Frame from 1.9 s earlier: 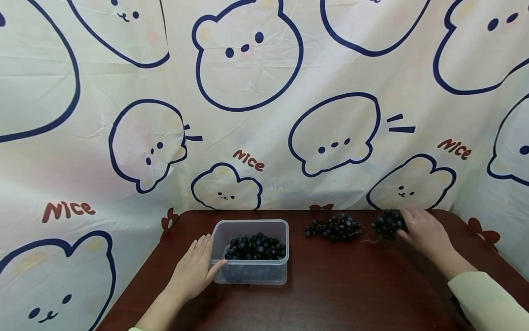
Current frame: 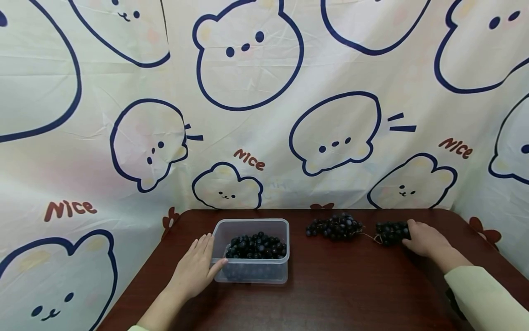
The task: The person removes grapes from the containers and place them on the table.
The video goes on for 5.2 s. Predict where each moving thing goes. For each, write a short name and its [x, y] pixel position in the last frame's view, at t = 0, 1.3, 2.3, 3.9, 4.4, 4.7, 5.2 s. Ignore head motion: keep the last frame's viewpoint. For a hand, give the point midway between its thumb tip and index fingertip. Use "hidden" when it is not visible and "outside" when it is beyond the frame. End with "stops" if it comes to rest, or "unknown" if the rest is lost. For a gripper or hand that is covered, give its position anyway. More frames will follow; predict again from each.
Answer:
right hand: [403, 233] [405, 225] [373, 211] [274, 219] [256, 228] [251, 236] [248, 249]

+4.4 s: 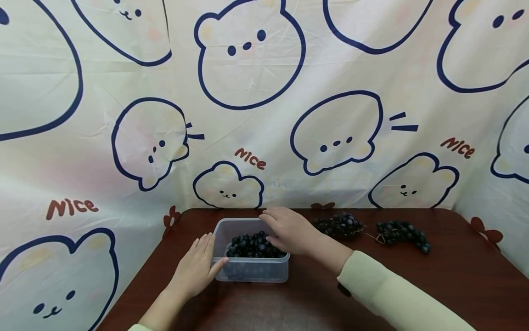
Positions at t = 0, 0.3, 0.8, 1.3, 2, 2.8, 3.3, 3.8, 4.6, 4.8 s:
right hand: [258, 228] [252, 236] [249, 248] [252, 254] [253, 261] [257, 266] [262, 260] [260, 259] [259, 252] [258, 251]

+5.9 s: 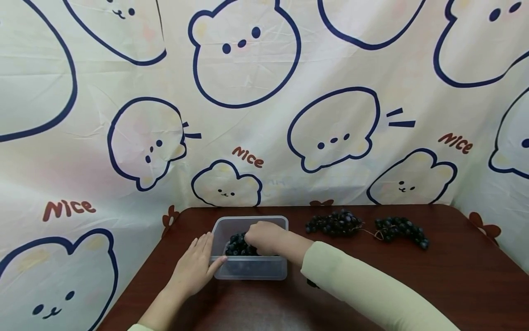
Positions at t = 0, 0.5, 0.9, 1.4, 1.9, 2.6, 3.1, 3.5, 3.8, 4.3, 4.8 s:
dark purple grape bunch: [252, 242] [256, 236] [255, 230] [256, 225] [257, 219] [264, 211] [272, 203] [281, 200] [294, 199] [320, 201] [336, 207]
right hand: [250, 249] [246, 245] [243, 237] [244, 229] [247, 223] [253, 215] [268, 204] [279, 199] [292, 199] [322, 198] [339, 203]

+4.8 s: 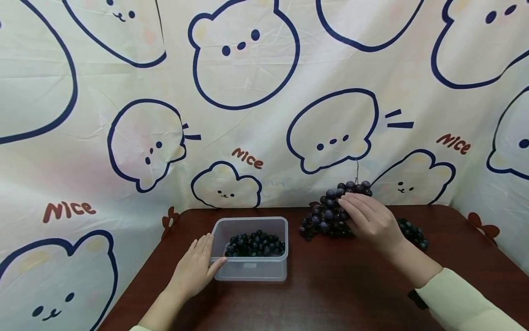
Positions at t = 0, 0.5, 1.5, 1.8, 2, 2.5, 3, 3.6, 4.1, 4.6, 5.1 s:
dark purple grape bunch: [335, 208] [340, 218] [336, 241] [335, 247] [335, 251] [332, 260] [331, 264] [330, 267] stops
right hand: [338, 204] [345, 214] [343, 237] [342, 244] [341, 247] [337, 254] [335, 260] [333, 261] stops

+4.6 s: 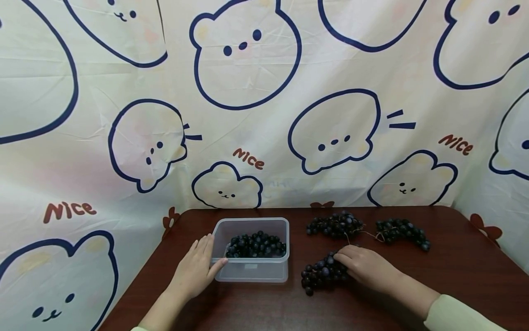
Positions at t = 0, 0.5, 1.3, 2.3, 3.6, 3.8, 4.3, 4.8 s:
right hand: [334, 263] [332, 263] [330, 261] [325, 254] [279, 234] [270, 232] [253, 233] [246, 239]

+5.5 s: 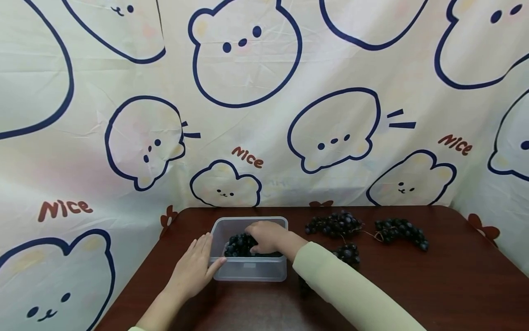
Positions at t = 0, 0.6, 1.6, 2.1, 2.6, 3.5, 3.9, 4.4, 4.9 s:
right hand: [242, 243] [243, 246] [244, 248] [247, 248] [250, 253] [245, 244] [240, 241] [236, 235] [235, 231]

